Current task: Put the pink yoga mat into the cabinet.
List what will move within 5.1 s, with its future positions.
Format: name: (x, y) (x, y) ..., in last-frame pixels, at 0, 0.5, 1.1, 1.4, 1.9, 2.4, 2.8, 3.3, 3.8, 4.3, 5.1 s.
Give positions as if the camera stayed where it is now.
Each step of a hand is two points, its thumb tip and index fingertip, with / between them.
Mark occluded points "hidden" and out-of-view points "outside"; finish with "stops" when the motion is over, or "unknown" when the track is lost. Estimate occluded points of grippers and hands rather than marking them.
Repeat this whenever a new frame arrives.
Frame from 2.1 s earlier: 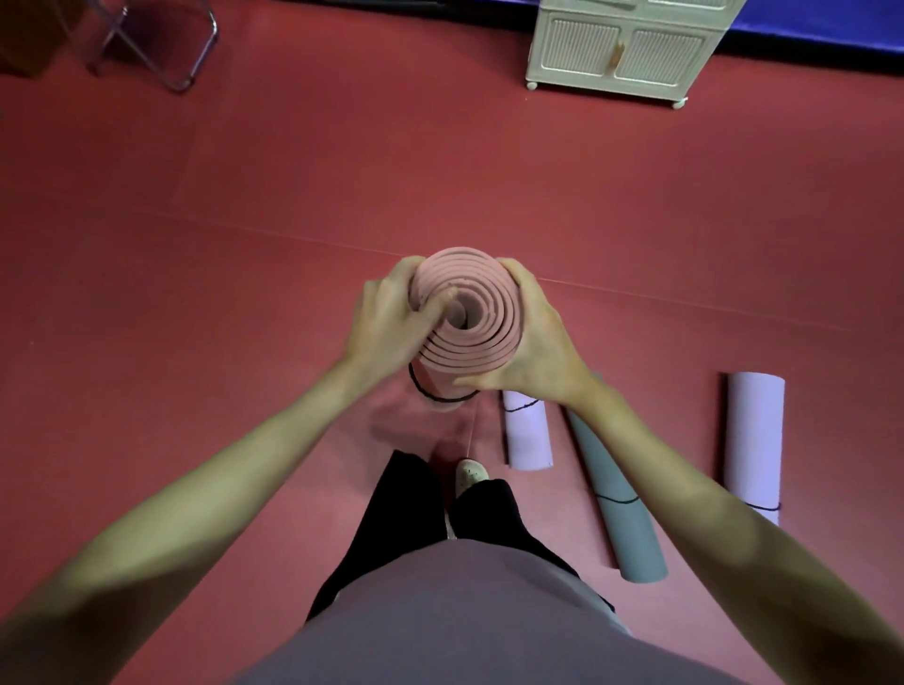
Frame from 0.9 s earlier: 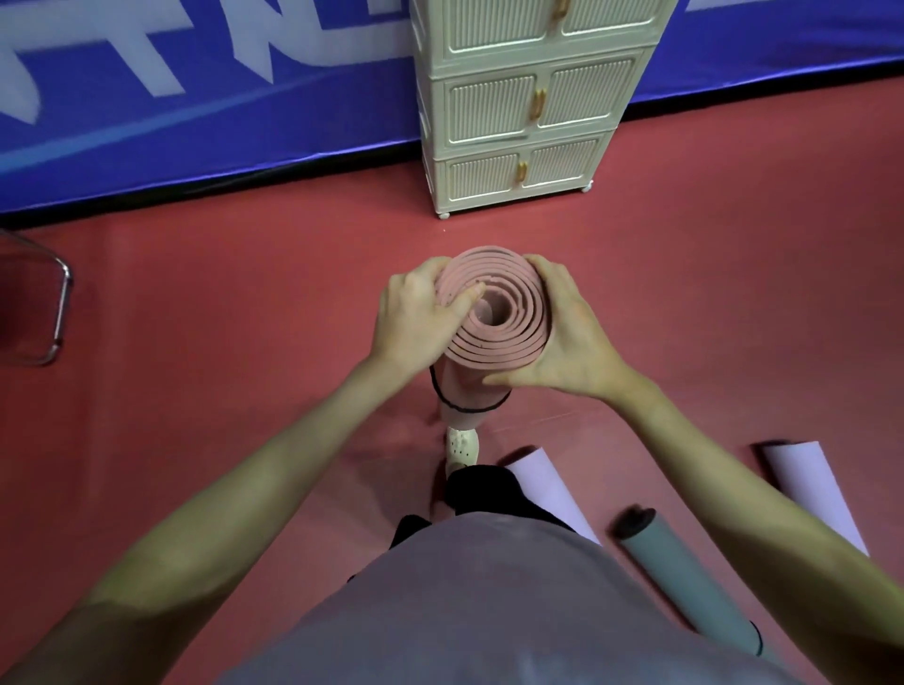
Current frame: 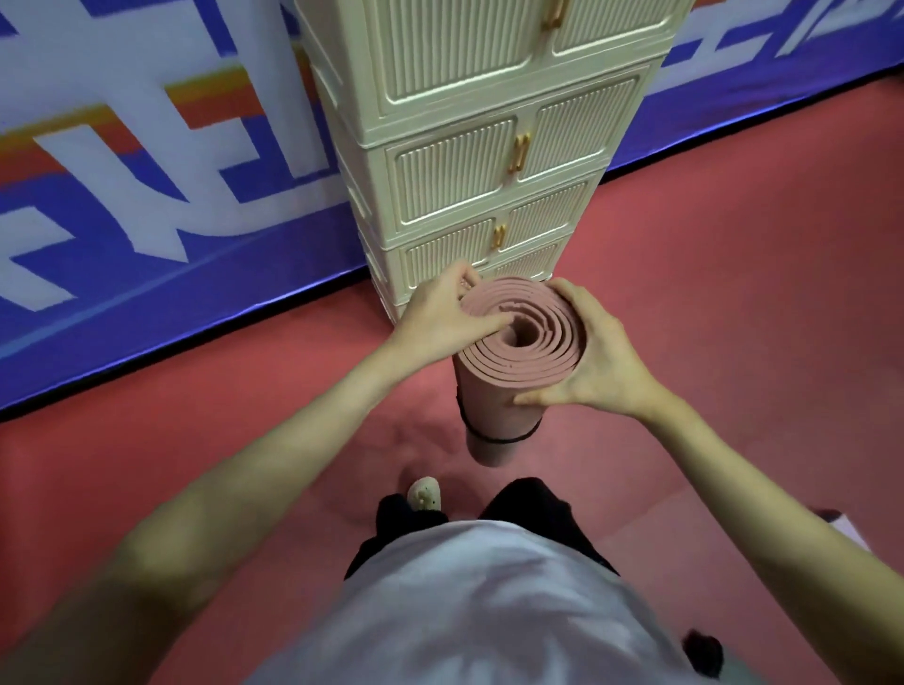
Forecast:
pink rolled yoga mat: (511, 360) (548, 237) (612, 127) (582, 124) (562, 114) (589, 131) (627, 117) (649, 106) (668, 54) (693, 14) outside
cream ribbed cabinet door: (619, 20) (619, 20) (619, 20) (619, 20) outside outside (727, 9) (763, 11) (768, 11) outside outside
left hand: (514, 315)/(480, 295) (544, 214)/(533, 188) (592, 118)/(578, 101) (566, 101)/(551, 82) (554, 72)/(515, 71) (580, 90)/(549, 76) (618, 80)/(609, 52) (640, 70)/(634, 33) (647, 13)/outside outside outside
right hand: (515, 399)/(540, 283) (561, 265)/(562, 179) (647, 155)/(595, 76) (611, 13)/outside (559, 14)/outside (654, 53)/(673, 43) (740, 94)/(770, 79) (732, 113)/(773, 103) (708, 93)/(751, 81) (700, 82)/(740, 72) (694, 28)/(662, 81)

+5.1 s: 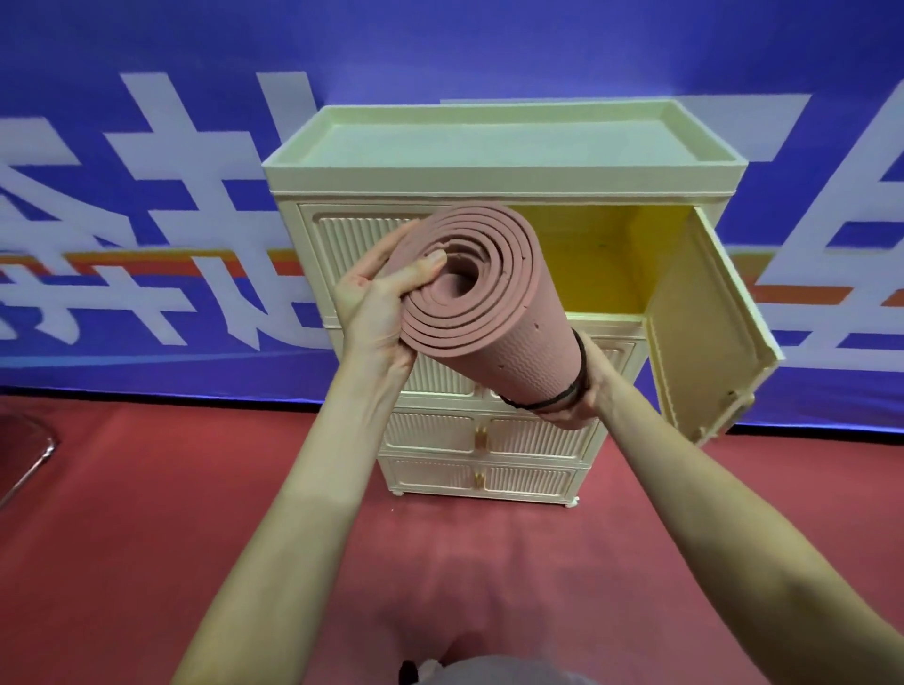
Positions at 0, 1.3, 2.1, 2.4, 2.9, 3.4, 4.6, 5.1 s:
pink rolled yoga mat: (497, 308) (422, 356) (420, 384) (408, 385) (390, 367) (455, 334) (471, 308) (475, 321)
left hand: (446, 269)/(423, 234) (223, 343)/(243, 313) (261, 390)/(258, 361) (233, 389)/(230, 354) (165, 409)/(197, 390) (371, 345)/(341, 354) (395, 295)/(375, 325) (405, 314)/(384, 351)
right hand: (544, 334)/(537, 367) (534, 339)/(547, 374) (531, 346)/(543, 397) (543, 339)/(545, 386) (510, 287)/(525, 339) (528, 298)/(547, 306) (494, 280)/(531, 270) (469, 391)/(448, 291)

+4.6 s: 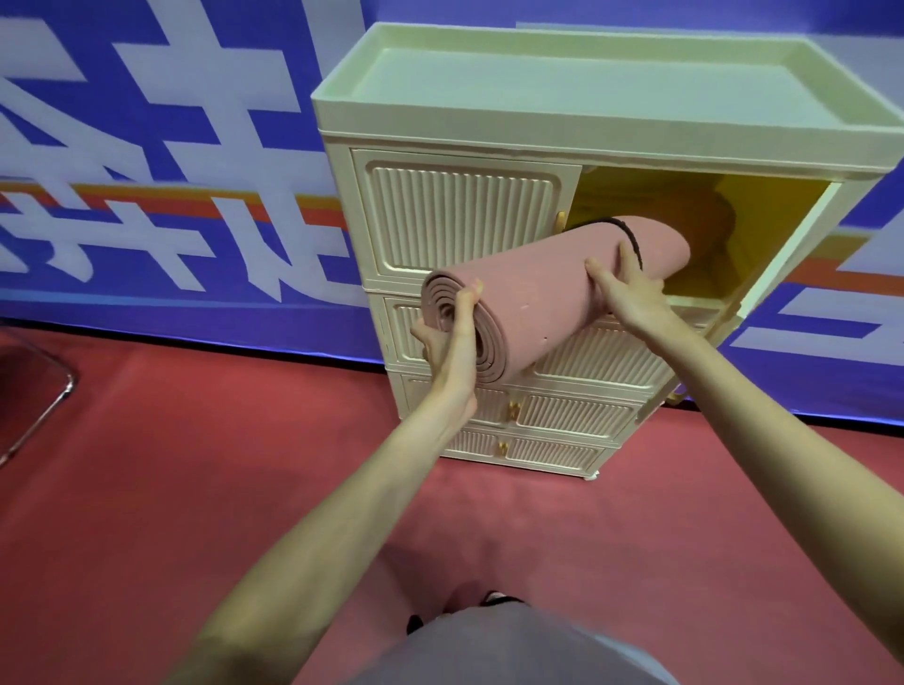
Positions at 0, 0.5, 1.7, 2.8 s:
pink rolled yoga mat: (558, 292) (568, 312) (614, 315) (556, 296)
cream ribbed cabinet door: (460, 219) (460, 219) (449, 213) (299, 279)
left hand: (487, 279)/(443, 304) (498, 303)/(449, 333) (562, 235)/(552, 243) (269, 356)/(255, 365)
right hand: (584, 260)/(621, 248) (551, 389)/(533, 270) (590, 409)/(571, 303) (506, 371)/(499, 265)

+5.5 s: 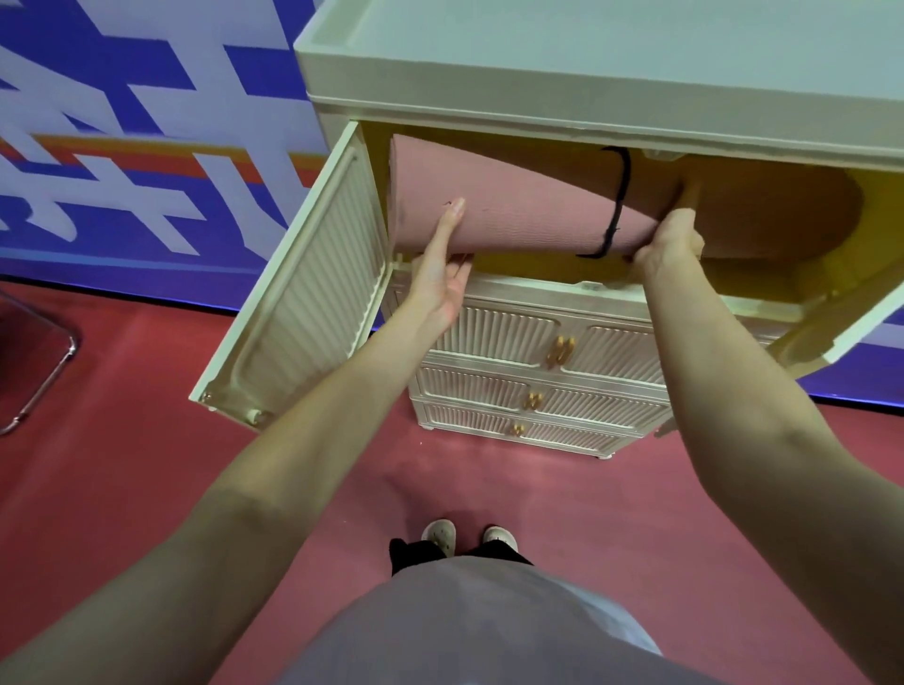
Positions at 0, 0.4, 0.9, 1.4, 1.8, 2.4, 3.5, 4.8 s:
pink rolled yoga mat: hidden hidden hidden (617, 222) (608, 286) (608, 286) (608, 286) hidden
cream ribbed cabinet door: (847, 322) (847, 322) (847, 322) (847, 322) (847, 322) (847, 322) (813, 268) (790, 245)
cream ribbed cabinet door: (304, 282) (304, 282) (304, 282) (304, 282) (304, 282) (304, 282) (350, 302) (487, 211)

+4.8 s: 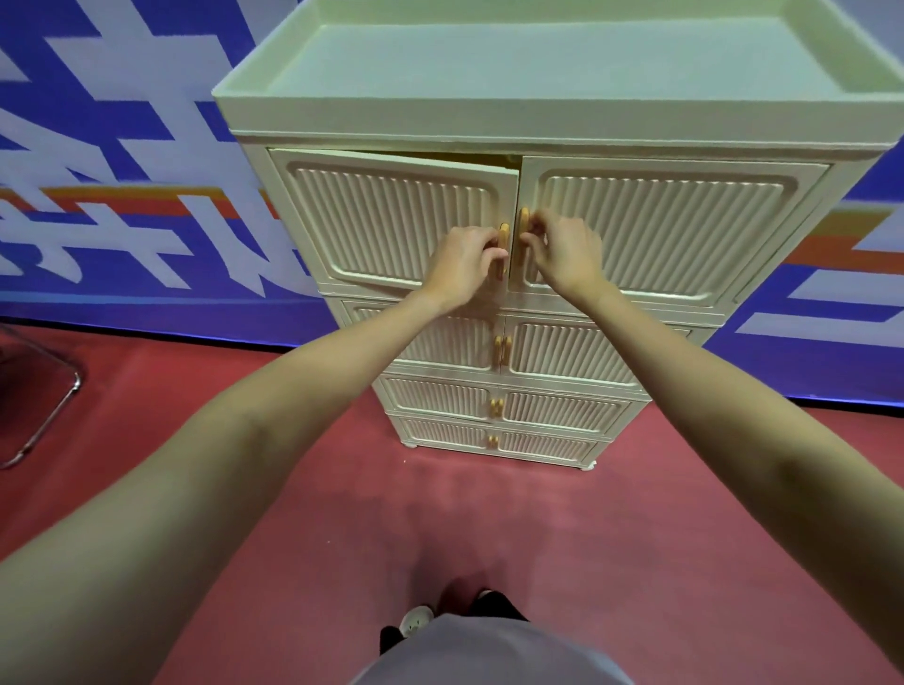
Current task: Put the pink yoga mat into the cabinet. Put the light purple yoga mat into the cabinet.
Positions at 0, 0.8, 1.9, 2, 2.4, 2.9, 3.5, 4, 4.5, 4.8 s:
cream ribbed cabinet door: (664, 233) (621, 269) stops
left hand: (501, 248)/(493, 259) (467, 316)/(464, 314) outside outside outside outside outside outside outside outside
right hand: (528, 228)/(533, 227) (534, 352)/(548, 326) outside outside outside outside outside outside outside outside

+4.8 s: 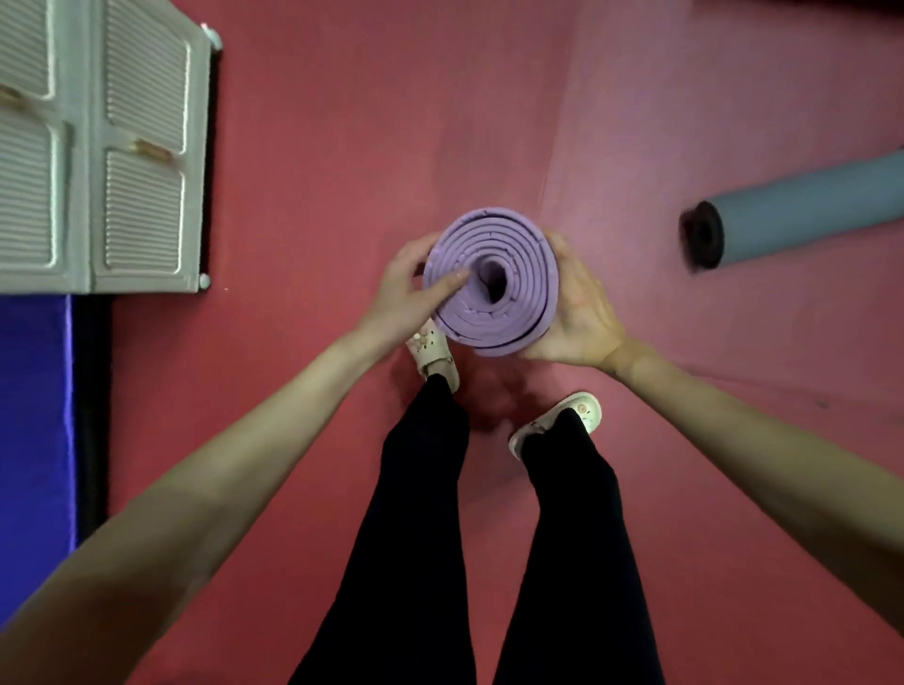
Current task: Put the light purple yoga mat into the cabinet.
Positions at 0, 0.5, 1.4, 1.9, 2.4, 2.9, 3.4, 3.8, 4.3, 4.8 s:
light purple rolled yoga mat: (492, 282) outside hidden hidden hidden outside outside outside outside outside
left hand: (465, 274)/(457, 243) outside unknown
right hand: (500, 343)/(519, 232) (32, 319)/outside unknown

